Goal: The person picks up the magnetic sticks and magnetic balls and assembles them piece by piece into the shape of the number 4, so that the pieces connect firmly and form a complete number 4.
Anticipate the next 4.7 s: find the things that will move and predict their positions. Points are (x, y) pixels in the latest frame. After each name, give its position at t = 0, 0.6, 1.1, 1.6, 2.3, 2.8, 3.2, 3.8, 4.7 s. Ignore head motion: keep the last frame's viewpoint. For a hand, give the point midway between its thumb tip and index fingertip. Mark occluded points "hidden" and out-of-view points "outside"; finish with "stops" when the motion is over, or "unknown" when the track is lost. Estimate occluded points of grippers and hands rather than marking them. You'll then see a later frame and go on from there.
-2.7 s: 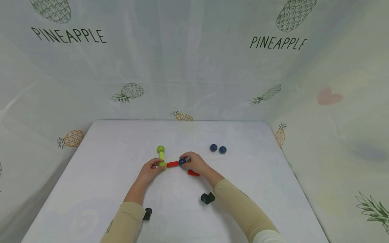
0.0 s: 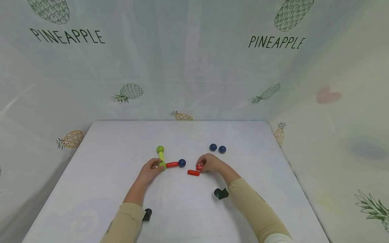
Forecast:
red magnetic stick: (201, 167) (194, 159) (187, 155) (183, 152) stops
right hand: (199, 171) (192, 162) (185, 157) (180, 154) (178, 153) (179, 152) (179, 152) (189, 151) (205, 148)

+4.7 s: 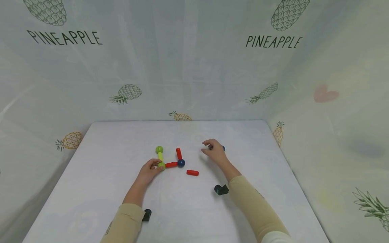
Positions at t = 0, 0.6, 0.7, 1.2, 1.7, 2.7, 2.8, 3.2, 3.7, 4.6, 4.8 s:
blue magnetic ball: (211, 147) (211, 147) (211, 147) (212, 146) (212, 146) (208, 145) (206, 145) (201, 145) (196, 146) (187, 146) (186, 145)
right hand: (203, 148) (210, 147) (210, 147) (211, 147) (212, 148) (208, 146) (206, 146) (201, 146) (195, 147) (186, 146) (184, 145)

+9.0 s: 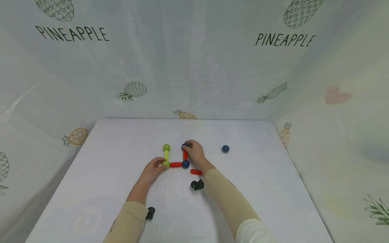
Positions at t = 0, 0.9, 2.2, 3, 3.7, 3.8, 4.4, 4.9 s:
right hand: (183, 146) (188, 148) (193, 166) (193, 173) stops

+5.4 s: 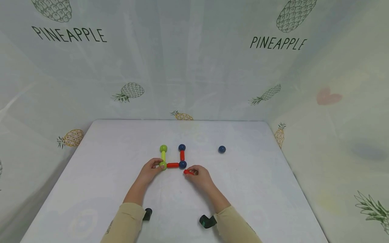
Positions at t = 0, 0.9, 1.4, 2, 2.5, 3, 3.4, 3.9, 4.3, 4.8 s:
right hand: (186, 175) (184, 175) (182, 174) (182, 174) (182, 173) (183, 173) (188, 168) (197, 162) (206, 159) (215, 154)

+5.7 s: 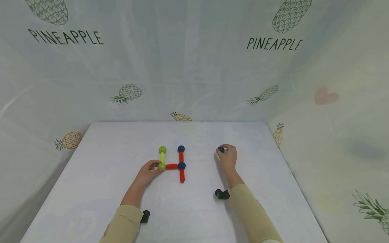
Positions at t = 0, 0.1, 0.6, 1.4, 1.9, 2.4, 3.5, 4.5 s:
blue magnetic ball: (221, 150) (221, 150) (221, 149) (218, 151) (211, 156) (205, 160) (195, 170) (191, 179)
right hand: (220, 150) (220, 150) (220, 150) (217, 153) (211, 157) (206, 160) (194, 171) (190, 181)

